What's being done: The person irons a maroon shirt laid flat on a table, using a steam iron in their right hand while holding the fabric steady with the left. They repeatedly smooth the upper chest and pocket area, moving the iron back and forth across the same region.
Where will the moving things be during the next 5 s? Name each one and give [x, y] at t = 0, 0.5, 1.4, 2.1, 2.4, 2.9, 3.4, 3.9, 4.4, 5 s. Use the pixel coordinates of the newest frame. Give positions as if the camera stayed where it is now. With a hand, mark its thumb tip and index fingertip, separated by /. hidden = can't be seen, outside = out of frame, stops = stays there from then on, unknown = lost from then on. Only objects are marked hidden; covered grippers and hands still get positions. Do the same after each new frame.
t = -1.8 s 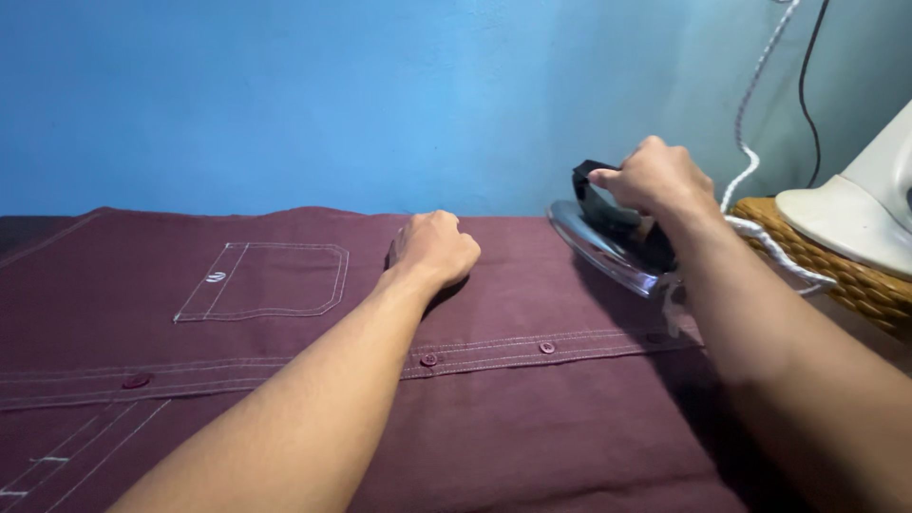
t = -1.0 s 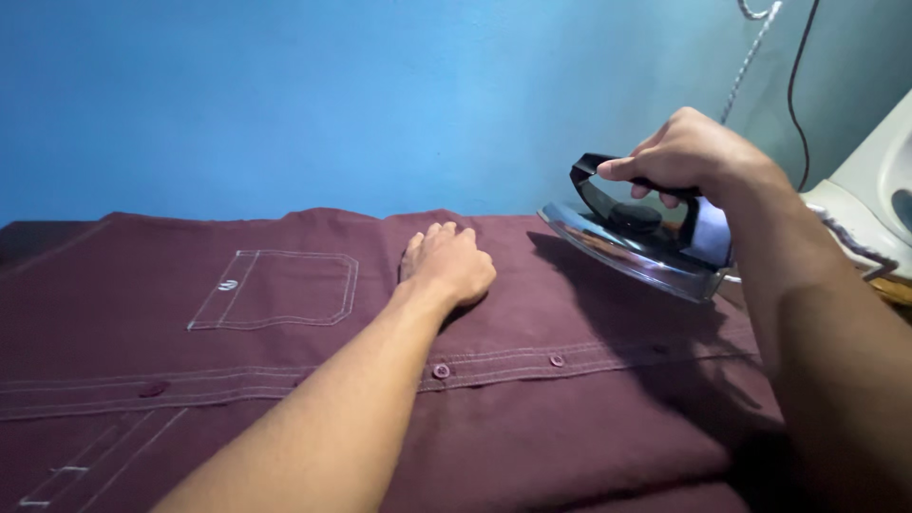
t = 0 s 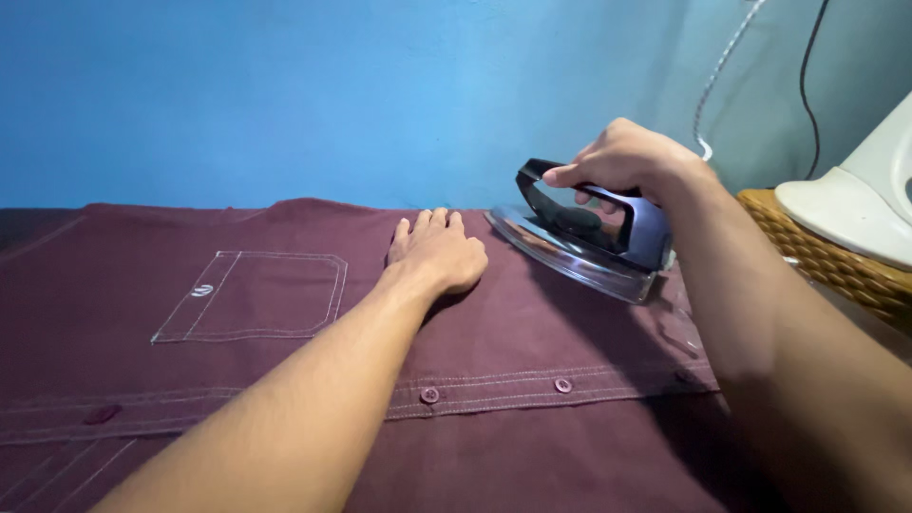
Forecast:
black and chrome clothes iron: [584, 238] [592, 240] [611, 241] [626, 240] [566, 238] [575, 241] [636, 238] [571, 234] [570, 243] [630, 238]
left hand: [469, 242]/[450, 210] [460, 252]/[428, 192] [459, 247]/[445, 217] [454, 247]/[440, 215] [462, 249]/[417, 190] [460, 248]/[444, 225] [453, 248]/[440, 222] [457, 249]/[423, 197] [462, 251]/[439, 218] [451, 250]/[443, 230]
right hand: [548, 181]/[574, 194] [554, 187]/[575, 191] [578, 186]/[600, 196] [594, 182]/[624, 196] [537, 183]/[563, 198] [545, 185]/[558, 197] [617, 180]/[640, 201] [548, 177]/[560, 187] [540, 187]/[553, 195] [610, 182]/[641, 207]

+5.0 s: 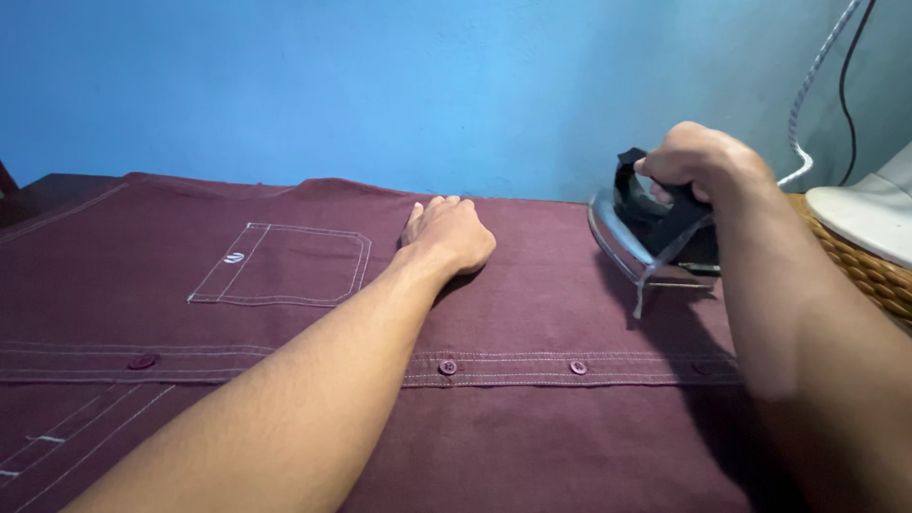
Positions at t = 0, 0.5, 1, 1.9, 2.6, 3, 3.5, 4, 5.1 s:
black and chrome clothes iron: [653, 225] [601, 215] [564, 220] [636, 225] [573, 216] [590, 219] [554, 209] [476, 196] [479, 193]
left hand: [471, 229]/[463, 210] [423, 188]/[426, 175] [400, 206]/[404, 184] [384, 210]/[398, 191] [424, 210]/[439, 193] [429, 212]/[438, 192] [357, 203]/[362, 181] [375, 207]/[355, 176] [361, 206]/[368, 176]
right hand: [635, 168]/[666, 194] [565, 166]/[590, 171] [532, 176]/[553, 182] [605, 177]/[630, 189] [545, 169]/[562, 171] [561, 176]/[577, 162] [520, 153]/[547, 173] [432, 136]/[458, 152] [421, 141]/[469, 147]

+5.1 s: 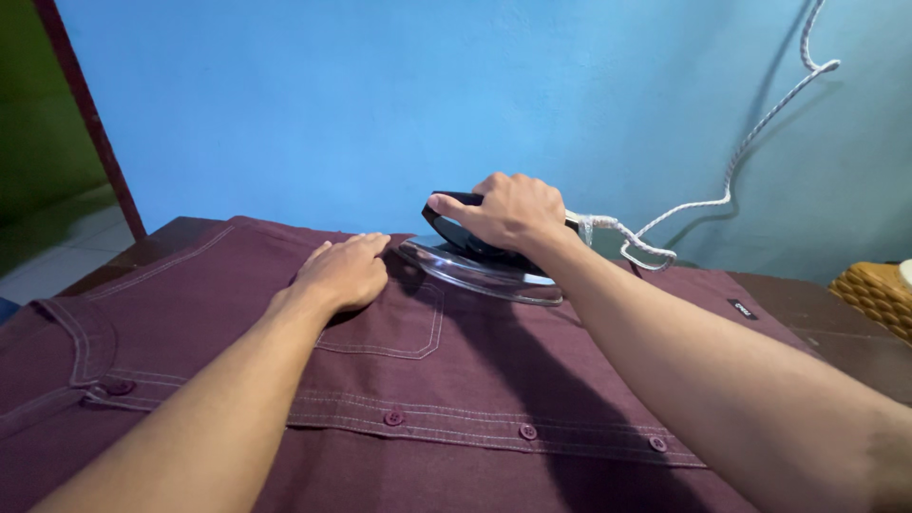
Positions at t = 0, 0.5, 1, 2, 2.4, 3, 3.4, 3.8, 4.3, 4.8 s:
left hand: [371, 262]/[380, 231] [362, 262]/[368, 230] [374, 257]/[370, 229] [378, 234]/[359, 225] [350, 229]/[335, 214] [302, 248]/[251, 227] [367, 248]/[364, 234] [363, 266]/[351, 239] [377, 274]/[365, 239] [385, 275]/[359, 239]
right hand: [427, 204]/[478, 207] [423, 201]/[465, 204] [429, 204]/[469, 207] [437, 207]/[485, 223] [441, 208]/[489, 224] [440, 213]/[479, 215] stops

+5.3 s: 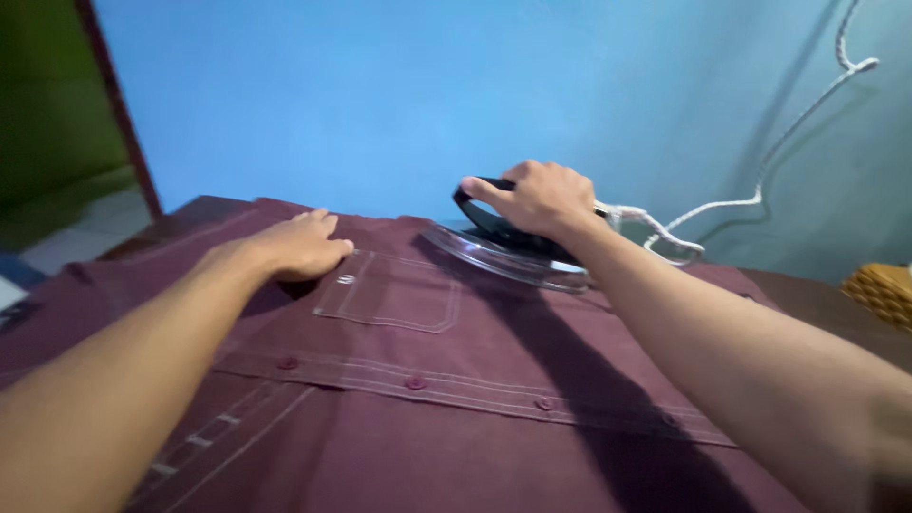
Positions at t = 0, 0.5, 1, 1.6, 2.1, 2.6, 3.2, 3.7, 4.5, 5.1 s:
black and chrome clothes iron: [513, 241] [462, 254] [389, 276] [417, 274] [419, 261] [455, 277] [550, 285] [522, 268] [654, 286] [666, 287]
left hand: [346, 245]/[328, 219] [262, 251]/[257, 226] [216, 257]/[218, 260] [249, 265]/[244, 235] [314, 264]/[284, 209] [310, 271]/[282, 222] [398, 246]/[389, 208] [429, 258]/[411, 205] [553, 269]/[529, 238] [552, 273]/[531, 237]
right hand: [464, 190]/[504, 195] [397, 189]/[461, 214] [286, 206]/[371, 236] [333, 205]/[414, 230] [351, 190]/[417, 217] [395, 209]/[451, 239] [493, 213]/[544, 250] [466, 196]/[521, 230] [611, 212]/[662, 253] [625, 211]/[679, 256]

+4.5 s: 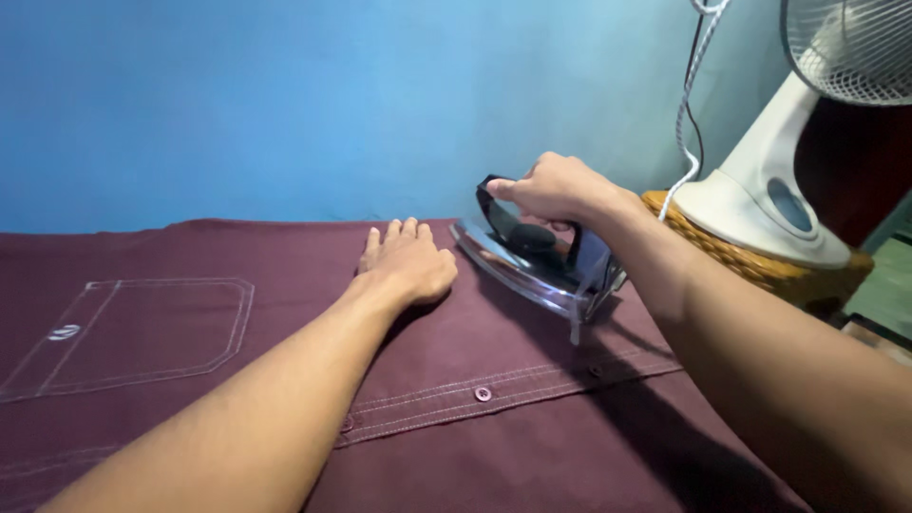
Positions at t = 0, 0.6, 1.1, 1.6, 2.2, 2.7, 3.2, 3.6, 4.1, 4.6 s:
black and chrome clothes iron: [539, 254] [549, 253] [563, 255] stops
right hand: [491, 188]/[541, 221] [504, 186]/[556, 222] [526, 189]/[563, 223] [525, 194]/[573, 231] [529, 190]/[574, 224] [527, 190]/[567, 223] [523, 195]/[566, 229] [533, 189]/[575, 227] [536, 192]/[579, 231] [532, 191]/[576, 213]

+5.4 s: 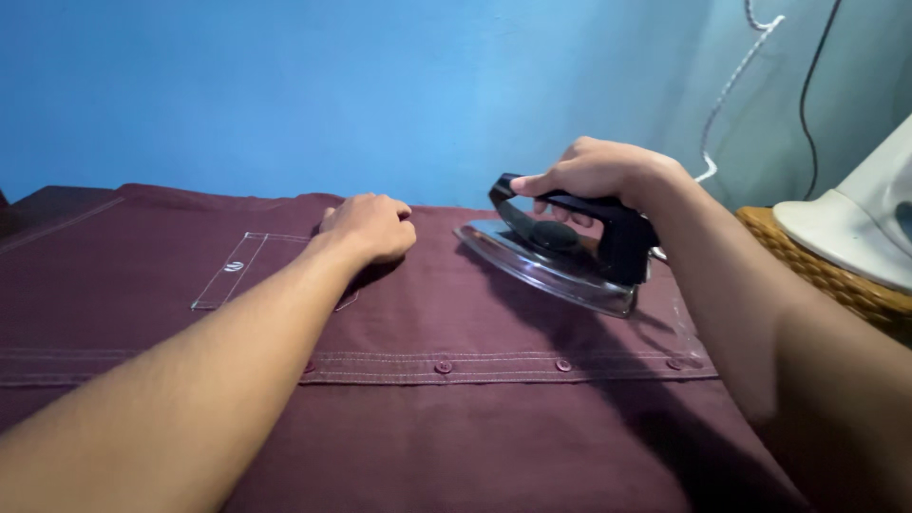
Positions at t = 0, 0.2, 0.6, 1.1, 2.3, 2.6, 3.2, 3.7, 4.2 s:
black and chrome clothes iron: [560, 251] [541, 248] [541, 241] [541, 249] [544, 238] [549, 240] [554, 244] [523, 240] [522, 231]
left hand: [400, 232]/[405, 213] [408, 231]/[408, 211] [404, 232]/[405, 220] [397, 226]/[407, 218] [409, 238]/[405, 213] [410, 238]/[406, 213] [397, 226]/[392, 196] [407, 180]/[395, 183] [409, 186]/[395, 190]
right hand: [517, 188]/[547, 212] [497, 182]/[530, 210] [496, 179]/[534, 206] [496, 189]/[537, 217] [485, 184]/[529, 198] [495, 193]/[535, 208] [508, 200]/[548, 210] [463, 181]/[519, 208] [464, 173]/[508, 190]

